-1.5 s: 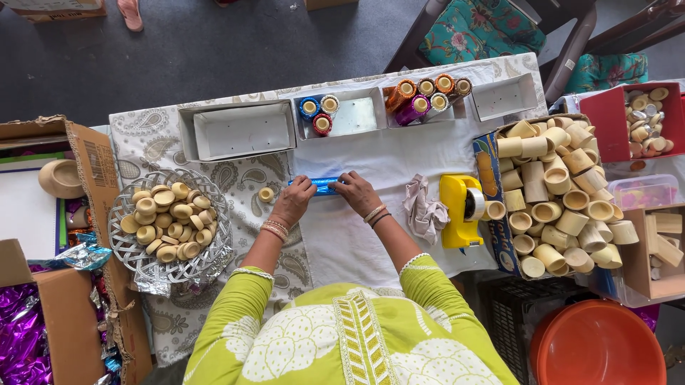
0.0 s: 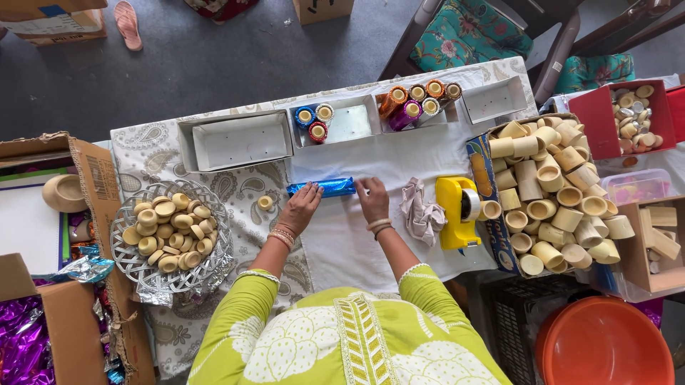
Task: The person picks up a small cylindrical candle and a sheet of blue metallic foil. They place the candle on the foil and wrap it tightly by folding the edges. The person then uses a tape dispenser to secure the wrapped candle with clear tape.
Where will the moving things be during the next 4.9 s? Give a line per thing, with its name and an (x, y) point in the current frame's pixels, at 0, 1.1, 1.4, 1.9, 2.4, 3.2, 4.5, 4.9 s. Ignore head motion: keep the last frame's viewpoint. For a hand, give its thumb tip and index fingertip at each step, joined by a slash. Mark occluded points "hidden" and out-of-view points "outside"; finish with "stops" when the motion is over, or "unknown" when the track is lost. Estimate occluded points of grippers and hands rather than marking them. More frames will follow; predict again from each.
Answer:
right hand: (350, 184)/(356, 186) (472, 235)/(473, 234) (471, 234)/(474, 232) (476, 234)/(476, 235) (488, 241)/(485, 244) (475, 250)/(477, 249) (333, 184)/(335, 185) (332, 186)/(335, 182)

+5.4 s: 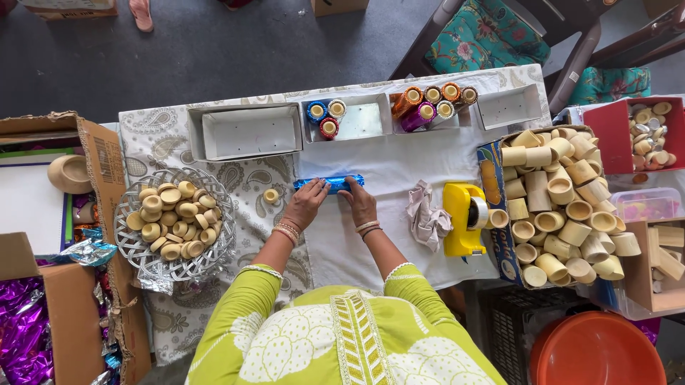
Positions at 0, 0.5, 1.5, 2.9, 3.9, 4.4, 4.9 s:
left hand: (318, 196)/(328, 184) (317, 196)/(326, 182) (328, 190)/(331, 174) (338, 200)/(332, 180) (334, 199)/(332, 196) (327, 189)/(325, 181) (328, 187)/(325, 181)
right hand: (341, 189)/(349, 177) (336, 193)/(357, 174) (338, 194)/(351, 180) (342, 195)/(341, 184) (334, 183)/(334, 177) (337, 185)/(334, 181) (343, 200)/(345, 193)

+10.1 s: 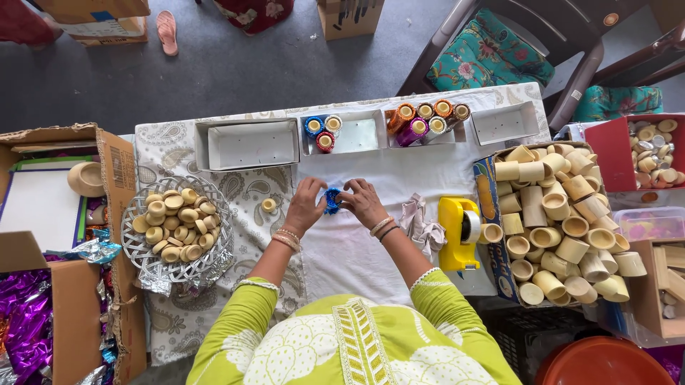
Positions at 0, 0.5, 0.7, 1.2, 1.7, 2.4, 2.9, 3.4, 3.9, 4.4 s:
right hand: (340, 207)/(338, 200) (337, 207)/(335, 191) (340, 209)/(335, 192) (350, 210)/(367, 183) (334, 208)/(329, 185) (332, 205)/(330, 199) (335, 207)/(334, 199) (331, 204)/(329, 185) (336, 201)/(335, 195) (334, 203)/(330, 192)

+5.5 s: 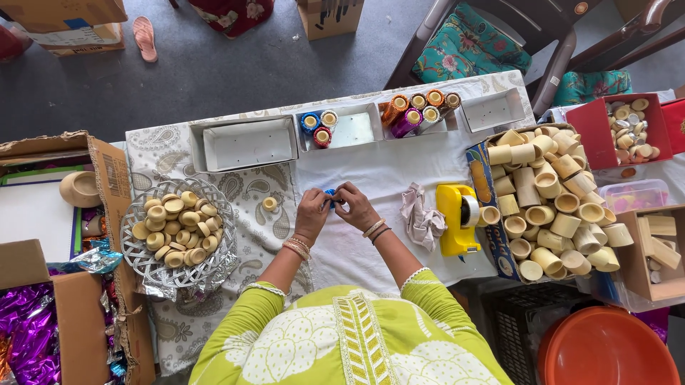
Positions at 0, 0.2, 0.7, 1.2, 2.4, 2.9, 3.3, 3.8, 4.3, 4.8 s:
right hand: (336, 203)/(335, 198) (334, 201)/(333, 189) (335, 201)/(335, 198) (346, 214)/(335, 198) (483, 248)/(484, 245) (478, 244)/(480, 245) (483, 245)/(483, 246) (481, 257)/(483, 257) (476, 258)/(477, 257) (412, 251)/(415, 248)

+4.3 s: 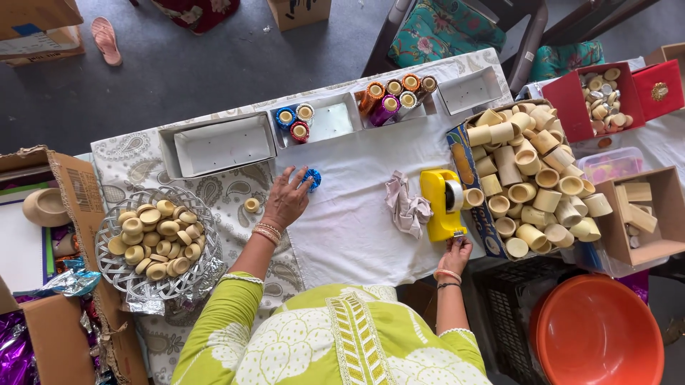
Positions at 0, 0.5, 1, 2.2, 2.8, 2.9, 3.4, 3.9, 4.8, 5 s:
left hand: (304, 192)/(311, 178) (305, 189)/(310, 176) (307, 188)/(308, 178) (315, 193)/(309, 165) (302, 180)/(288, 163) (288, 180)/(282, 169) (288, 193)/(286, 184) (304, 187)/(306, 176) (306, 189)/(305, 183) (305, 188)/(304, 182)
right hand: (461, 237)/(462, 236) (398, 234)/(401, 231) (313, 173)/(313, 174) (311, 176)/(320, 169) (336, 179)/(333, 173) (332, 184)/(333, 168) (305, 198)/(308, 173) (315, 194)/(312, 183) (310, 172)/(310, 169) (312, 172)/(314, 171)

